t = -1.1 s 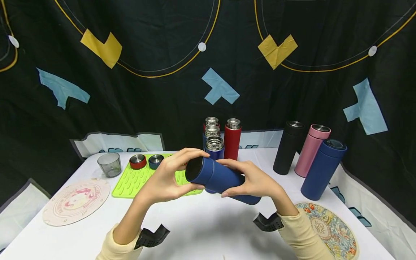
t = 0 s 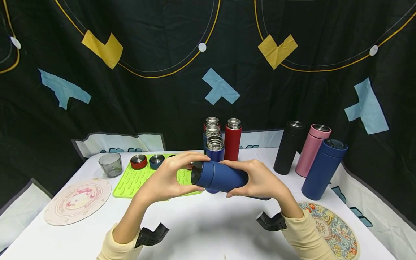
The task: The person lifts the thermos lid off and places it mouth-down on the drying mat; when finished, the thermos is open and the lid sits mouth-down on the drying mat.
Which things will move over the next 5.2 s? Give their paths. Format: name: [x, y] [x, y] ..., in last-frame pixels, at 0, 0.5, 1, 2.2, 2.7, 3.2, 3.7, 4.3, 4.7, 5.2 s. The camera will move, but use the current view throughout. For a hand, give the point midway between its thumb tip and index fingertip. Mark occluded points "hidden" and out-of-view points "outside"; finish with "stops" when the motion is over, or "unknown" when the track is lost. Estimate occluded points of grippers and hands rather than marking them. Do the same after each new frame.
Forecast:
navy blue thermos body: [235, 181] [234, 177] [233, 178] [232, 179] [234, 176] [237, 179] [234, 175] [237, 176] [236, 171] [237, 168]
navy lid with plain black top: [203, 174] [203, 170] [201, 171] [200, 173] [203, 170] [203, 175] [203, 168] [203, 171] [202, 165] [199, 163]
left hand: [201, 175] [202, 172] [202, 172] [203, 174] [202, 171] [202, 175] [202, 169] [202, 172] [201, 165] [198, 163]
right hand: [217, 179] [218, 178] [217, 178] [217, 178] [218, 176] [219, 178] [220, 175] [219, 176] [220, 173] [221, 169]

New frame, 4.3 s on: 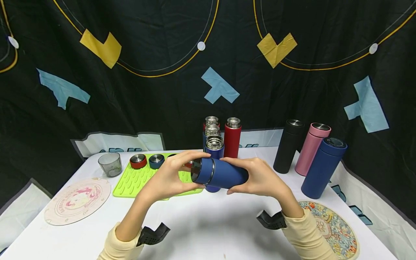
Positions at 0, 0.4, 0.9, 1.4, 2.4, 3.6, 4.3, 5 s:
navy blue thermos body: [236, 175] [235, 170] [237, 167] [234, 162] [243, 153] [236, 154] stops
navy lid with plain black top: [202, 170] [201, 164] [198, 163] [190, 160] [152, 165] [130, 177] stops
left hand: [202, 171] [200, 165] [197, 162] [190, 159] [153, 166] [131, 176] [131, 177] [127, 174]
right hand: [218, 176] [219, 172] [220, 169] [225, 163] [235, 146] [232, 145] [230, 145] [228, 147]

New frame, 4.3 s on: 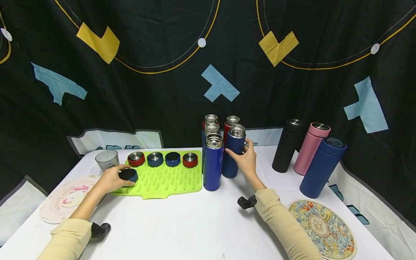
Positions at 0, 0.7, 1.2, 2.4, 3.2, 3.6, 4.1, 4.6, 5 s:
navy blue thermos body: [320, 172] [320, 172] [320, 172] [320, 172] [320, 172] [320, 172] [320, 173] [320, 174] [301, 177]
navy lid with ringed black top: [333, 146] [333, 146] [333, 146] [333, 146] [333, 146] [333, 146] [333, 147] [331, 147] [310, 149]
left hand: [129, 175] [125, 172] [143, 180] [148, 192] unknown
right hand: [229, 143] [228, 146] [232, 153] [308, 168] [327, 165] [321, 165] [320, 165] [316, 164] [296, 168]

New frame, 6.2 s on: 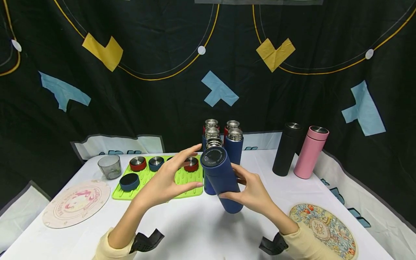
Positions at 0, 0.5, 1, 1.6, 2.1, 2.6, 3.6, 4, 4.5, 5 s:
navy blue thermos body: [225, 186] [221, 189] [226, 192] [229, 191] [229, 189] [229, 183] [229, 183] [231, 184] [231, 180] [234, 183]
navy lid with ringed black top: [214, 160] [197, 171] [196, 183] [198, 183] [197, 181] [197, 173] [197, 174] [199, 180] [198, 174] [201, 180]
left hand: [196, 166] [197, 174] [196, 185] [198, 184] [197, 182] [197, 173] [197, 173] [200, 181] [200, 174] [201, 181]
right hand: [217, 179] [210, 184] [211, 189] [213, 188] [214, 188] [214, 184] [216, 184] stops

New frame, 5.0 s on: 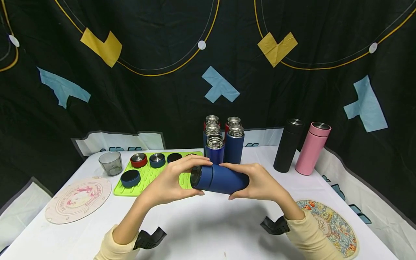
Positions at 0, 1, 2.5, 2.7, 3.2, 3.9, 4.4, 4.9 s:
navy blue thermos body: [235, 181] [234, 180] [234, 175] [236, 178] [236, 180] [233, 171] [232, 167] [238, 161]
navy lid with ringed black top: [202, 177] [201, 175] [201, 169] [203, 173] [202, 174] [194, 162] [184, 160] [167, 167]
left hand: [202, 178] [201, 176] [200, 169] [202, 174] [201, 174] [193, 160] [182, 160] [167, 166]
right hand: [220, 181] [219, 180] [221, 177] [222, 179] [222, 180] [224, 173] [225, 168] [231, 160]

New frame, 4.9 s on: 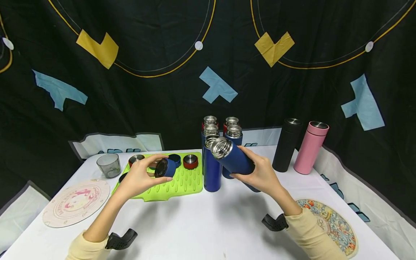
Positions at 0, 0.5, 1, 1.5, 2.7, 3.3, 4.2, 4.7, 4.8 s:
navy lid with ringed black top: [165, 168] [155, 172] [152, 175] stops
left hand: [165, 168] [155, 171] [153, 174] [152, 174] [147, 176] [147, 193] [146, 200] stops
right hand: [229, 161] [231, 160] [232, 158] [232, 157] [233, 161] [256, 158] [285, 142] stops

